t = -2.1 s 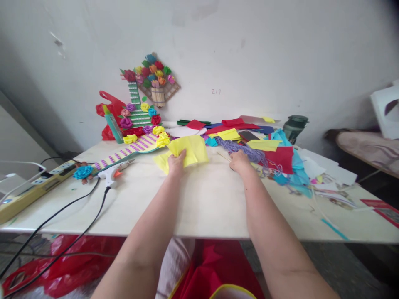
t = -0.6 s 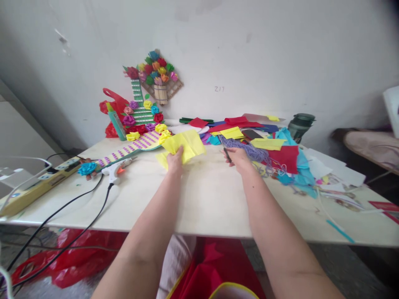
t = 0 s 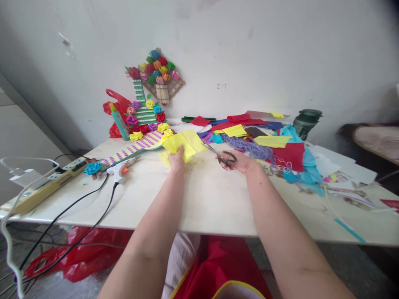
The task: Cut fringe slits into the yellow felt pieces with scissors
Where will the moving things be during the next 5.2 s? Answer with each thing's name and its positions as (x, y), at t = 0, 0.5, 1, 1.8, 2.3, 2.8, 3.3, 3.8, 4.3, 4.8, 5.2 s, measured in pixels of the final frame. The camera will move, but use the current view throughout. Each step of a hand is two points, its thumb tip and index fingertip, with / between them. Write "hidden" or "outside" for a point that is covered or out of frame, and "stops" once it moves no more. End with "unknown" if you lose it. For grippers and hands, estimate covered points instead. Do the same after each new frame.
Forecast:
black-handled scissors: (221, 156) (219, 162) (210, 161) (209, 160) (208, 160) stops
right hand: (220, 154)/(217, 159) (219, 160)/(216, 168) (210, 159)/(208, 167) (208, 159)/(205, 166) stops

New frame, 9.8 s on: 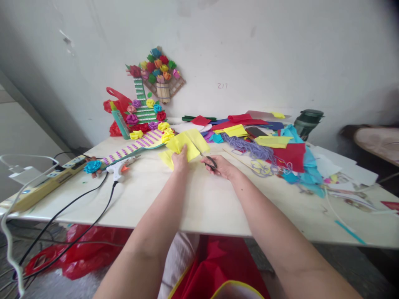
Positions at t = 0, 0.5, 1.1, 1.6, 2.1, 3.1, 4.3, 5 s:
right hand: (203, 159)/(203, 163) (202, 159)/(203, 163) (203, 157)/(203, 163) (203, 157)/(202, 163) (203, 158)/(202, 163) (201, 159)/(203, 165) (201, 160)/(204, 164) (201, 161)/(204, 153)

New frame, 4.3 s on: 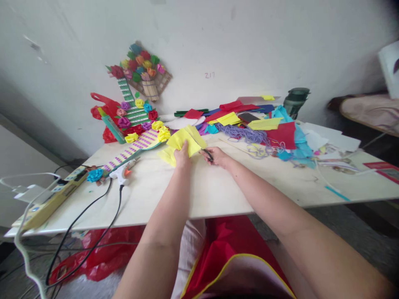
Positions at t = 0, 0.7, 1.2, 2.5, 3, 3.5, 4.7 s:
right hand: (199, 152)/(203, 156) (199, 154)/(201, 145) (200, 151)/(203, 156) (199, 152)/(202, 154) (199, 152)/(201, 154) (201, 150)/(205, 154) (199, 152)/(201, 149)

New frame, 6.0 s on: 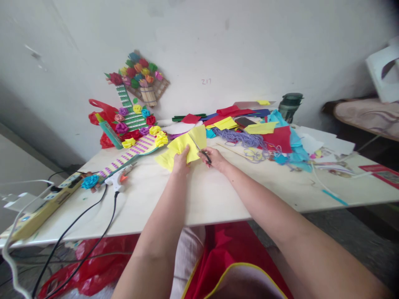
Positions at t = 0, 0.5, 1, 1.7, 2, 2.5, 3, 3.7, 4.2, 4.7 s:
left hand: (189, 145)/(187, 145) (192, 146)/(191, 146) (192, 147)/(191, 146) (193, 146)/(191, 146) (195, 147)/(194, 146) (195, 147)/(193, 146) (195, 148)/(195, 146) stops
right hand: (197, 155)/(200, 154) (199, 152)/(203, 156) (199, 152)/(203, 155) (198, 152)/(203, 155) (200, 151)/(204, 154) (199, 151)/(203, 154) (200, 149)/(204, 154) stops

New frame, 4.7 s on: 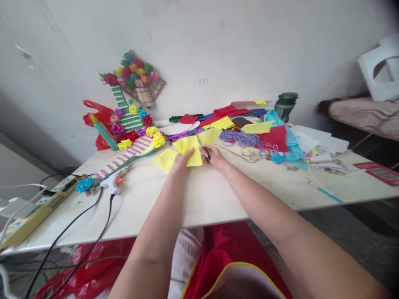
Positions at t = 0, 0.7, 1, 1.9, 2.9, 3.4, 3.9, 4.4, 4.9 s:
folded yellow felt sheet: (181, 153) (181, 153) (182, 153) (181, 153) (175, 149) (173, 147) (176, 147) (183, 151) (184, 150)
black-handled scissors: (204, 151) (204, 151) (204, 151) (206, 150) (204, 150) (204, 153) (207, 158) stops
small yellow felt strip: hidden hidden hidden hidden (208, 135) (198, 139) (203, 149) hidden hidden
left hand: (194, 149)/(194, 147) (194, 149)/(194, 148) (196, 150)/(195, 148) (196, 150)/(195, 147) (179, 147)/(176, 144) (175, 145)/(173, 144) (182, 146)/(178, 144) (189, 148)/(186, 146) (190, 149)/(188, 146)
right hand: (198, 148)/(203, 153) (200, 147)/(202, 153) (200, 148)/(203, 153) (200, 147)/(204, 153) (197, 152)/(201, 151) (203, 157)/(204, 153) (210, 155)/(210, 154) (201, 148)/(200, 150) (200, 151)/(200, 151)

